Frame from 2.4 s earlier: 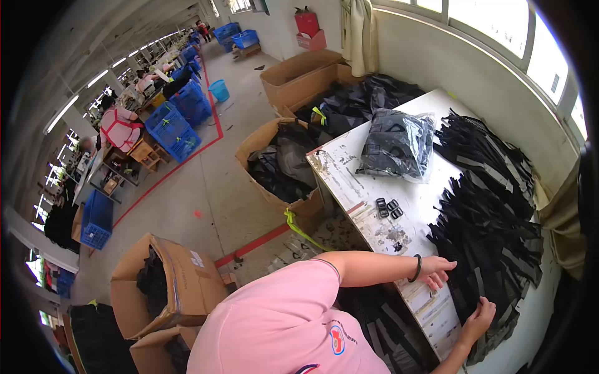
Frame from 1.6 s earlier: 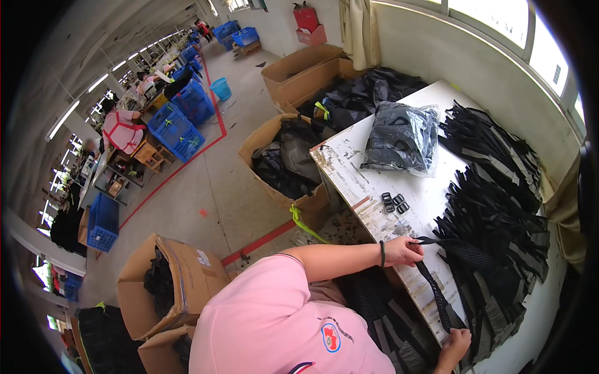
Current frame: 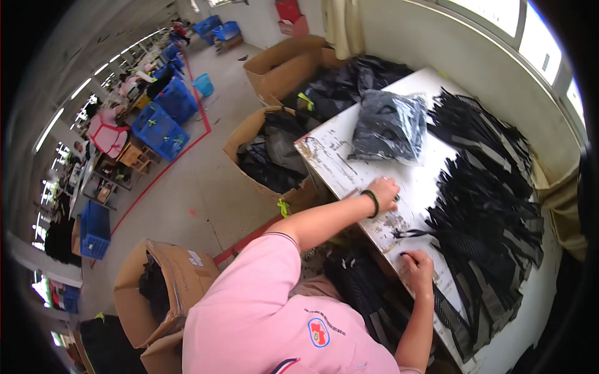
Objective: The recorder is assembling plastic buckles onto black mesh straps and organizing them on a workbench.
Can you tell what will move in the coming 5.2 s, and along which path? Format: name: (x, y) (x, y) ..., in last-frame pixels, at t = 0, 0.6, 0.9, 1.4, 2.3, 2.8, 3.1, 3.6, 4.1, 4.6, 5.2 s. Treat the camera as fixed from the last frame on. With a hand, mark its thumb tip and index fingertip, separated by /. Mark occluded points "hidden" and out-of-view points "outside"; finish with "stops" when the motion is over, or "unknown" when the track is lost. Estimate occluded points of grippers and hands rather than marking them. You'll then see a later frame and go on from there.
black mesh strap with gray end: (444, 310) (442, 314) (442, 325) (441, 331) (449, 321) (441, 332) (442, 332) (458, 311) (407, 304) (430, 325) (465, 310)
black plastic buckle: (396, 197) (408, 227) (414, 246) (416, 256) (417, 258) (420, 261) (428, 260) (420, 255) (423, 257) (425, 258) (427, 267)
left hand: (394, 207)/(392, 195) (408, 205)/(404, 205) (413, 240)/(416, 239) (418, 252)/(422, 251) (419, 254)/(424, 253) (425, 255)/(428, 254) (425, 252)/(430, 249) (421, 251)/(426, 246) (424, 253)/(425, 245) (424, 257)/(421, 256) (417, 270)/(421, 265)
right hand: (406, 257)/(406, 253) (412, 251)/(411, 252) (420, 253)/(417, 252) (421, 261)/(417, 259) (423, 263)/(422, 262) (423, 268)/(425, 255) (428, 265)/(432, 256) (423, 264)/(421, 262) (426, 262)/(431, 249) (423, 268)/(425, 266) (420, 271)/(431, 271)

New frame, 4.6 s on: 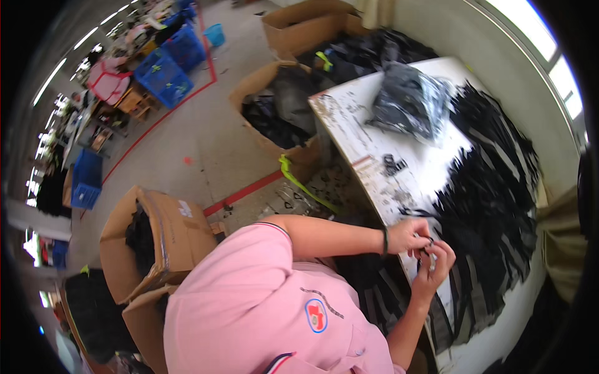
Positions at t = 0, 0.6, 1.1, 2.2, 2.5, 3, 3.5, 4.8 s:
black mesh strap with gray end: (436, 313) (470, 305) (474, 311) (446, 306) (446, 306) hidden hidden hidden
black mesh strap with gray end: (471, 235) (471, 235) (471, 235) (446, 283) (424, 278) (424, 284) (426, 297) (431, 307)
black plastic buckle: (430, 244) (431, 253) (424, 255) hidden hidden hidden hidden hidden
black plastic buckle: (401, 165) (401, 165) (401, 165) (401, 165) (401, 165) (401, 165) hidden (422, 229)
left hand: (429, 242)/(426, 240) (421, 254)/(426, 249) (413, 264)/(423, 261) (431, 270)/(447, 259) (402, 241)/(403, 240) (402, 223)/(402, 219) (409, 173)/(408, 168) (418, 226)/(426, 226)
right hand: (427, 253)/(430, 251) (423, 256)/(433, 259) (432, 251)/(427, 253) (466, 279)/(467, 280) (453, 297)/(455, 301) (406, 232)/(412, 223) (410, 223)/(408, 222) (420, 236)/(416, 240)

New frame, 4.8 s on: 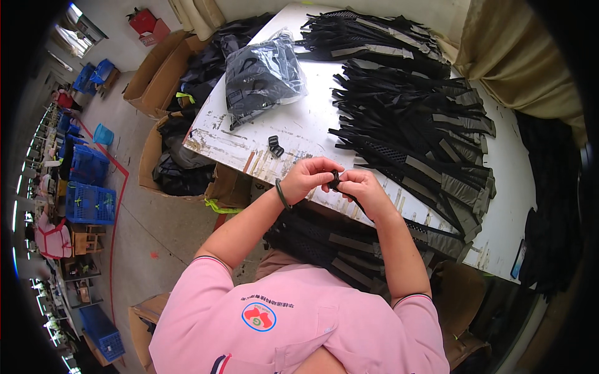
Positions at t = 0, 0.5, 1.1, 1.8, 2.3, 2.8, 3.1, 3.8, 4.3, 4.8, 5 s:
black mesh strap with gray end: (414, 230) (410, 225) (410, 225) (403, 213) (402, 210) (401, 211) (403, 211) (346, 237) hidden hidden hidden
black mesh strap with gray end: (402, 159) (402, 159) (402, 159) (402, 159) (402, 159) (402, 159) (402, 159) (402, 159) (397, 165) (384, 189) (376, 192)
black plastic buckle: (334, 180) (333, 178) (336, 179) (342, 176) (350, 179) (347, 182) (344, 188) (281, 226) hidden hidden hidden
left hand: (332, 178)/(341, 171) (332, 174)/(342, 169) (333, 177)/(341, 170) (338, 168)/(334, 169) (340, 183)/(341, 178) (344, 196)/(343, 182) (340, 195)/(344, 187) (281, 226)/(268, 220) (357, 161)/(365, 144) (335, 175)/(338, 170) (343, 182)/(349, 164)
right hand: (340, 186)/(340, 191) (339, 187)/(342, 186) (342, 184)/(341, 173) (342, 188)/(352, 176) (346, 187)/(359, 179) (352, 178)/(359, 173) (348, 176)/(348, 176) (383, 216)/(387, 208) (397, 158)/(401, 155) (394, 182)/(401, 180) (383, 185)/(389, 183)

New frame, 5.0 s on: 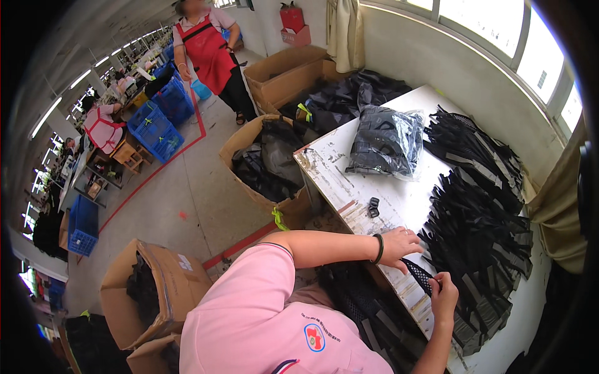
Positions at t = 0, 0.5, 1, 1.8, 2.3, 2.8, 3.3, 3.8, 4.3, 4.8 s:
black mesh strap with gray end: (431, 283) (426, 285) (433, 293) (433, 290) (439, 296) (441, 299) (441, 300) (447, 304) (452, 301) (452, 298)
black plastic buckle: (373, 212) (373, 212) (373, 212) (377, 213) (396, 243) (402, 247) (403, 248) (412, 254) (418, 250) (427, 259)
left hand: (406, 263)/(419, 252) (388, 254)/(390, 253) (382, 241)/(382, 239) (378, 219)/(378, 210) (391, 243)/(399, 239) (400, 244)/(407, 241) (402, 246)/(408, 241) (407, 248)/(414, 241) (408, 245)/(407, 245) (410, 262)/(412, 257)
right hand: (434, 280)/(439, 281) (429, 286)/(435, 284) (390, 250)/(392, 248) (389, 250)/(388, 249) (399, 249)/(396, 248) (403, 253)/(399, 253) (403, 257)/(404, 258) (409, 260)/(413, 248) (406, 261)/(409, 257) (413, 261)/(423, 262)

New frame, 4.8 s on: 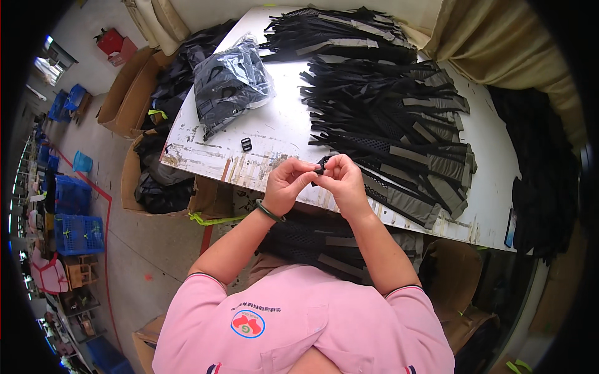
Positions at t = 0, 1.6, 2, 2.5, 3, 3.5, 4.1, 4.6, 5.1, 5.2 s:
black mesh strap with gray end: hidden (389, 160) (387, 178) (385, 196) (384, 197) (385, 200) (386, 200) (384, 200) (389, 201) (391, 202)
black plastic buckle: (246, 144) (251, 146) (280, 159) (286, 169) (283, 170) (281, 168) (295, 168) (302, 166) (304, 164) (306, 162)
left hand: (314, 178)/(312, 172) (255, 155)/(249, 146) (279, 157)/(280, 155) (280, 163)/(282, 164) (274, 164)/(276, 164) (278, 167)/(283, 162) (290, 162)/(296, 167) (297, 162)/(303, 169) (300, 159)/(303, 162) (302, 158)/(305, 161)
right hand: (315, 175)/(328, 168) (331, 140)/(331, 135) (313, 159)/(309, 155) (301, 174)/(300, 169) (295, 171)/(295, 166) (301, 170)/(300, 173) (304, 172)/(302, 174) (310, 169)/(312, 166) (312, 174)/(310, 167) (313, 174)/(312, 168)

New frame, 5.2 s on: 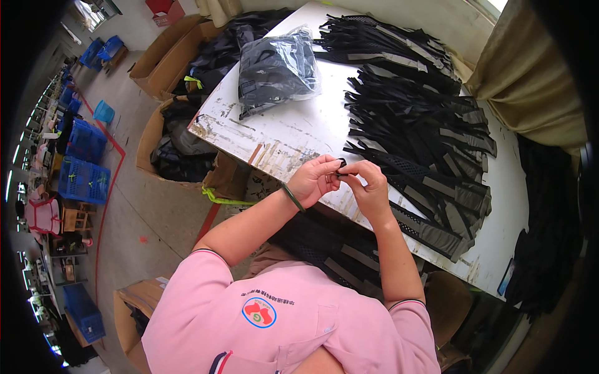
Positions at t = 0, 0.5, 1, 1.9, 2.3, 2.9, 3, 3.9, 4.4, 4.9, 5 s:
black mesh strap with gray end: (410, 223) (400, 214) (400, 216) (335, 232) hidden hidden hidden hidden hidden hidden hidden
black plastic buckle: (341, 166) (344, 175) (347, 175) (282, 203) hidden hidden hidden hidden hidden hidden hidden
bundle of black mesh straps with buckles: (337, 250) (337, 250) (337, 250) (337, 250) (342, 258) (434, 269) (474, 293) hidden hidden hidden hidden
clear plastic bag of buckles: (278, 71) (278, 71) (278, 71) (278, 71) (278, 71) (278, 71) (278, 71) (278, 71) (270, 70) (275, 96) (277, 101)
left hand: (336, 161)/(337, 165) (342, 168)/(338, 169) (343, 190)/(342, 179) (284, 209)/(282, 202) (290, 254)/(299, 267) (398, 296)/(415, 276) (439, 320)/(458, 293) outside (280, 127)/(274, 94) (271, 164)/(267, 147) (262, 156)/(251, 135)
right hand: (343, 179)/(343, 173) (343, 185)/(353, 176) (351, 176)/(354, 174) (363, 230)/(367, 203) (334, 261)/(353, 222) (378, 302)/(419, 263) (414, 312)/(447, 288) (477, 302)/(482, 308) (359, 138)/(363, 121) (310, 146)/(302, 129) (297, 165)/(290, 145)

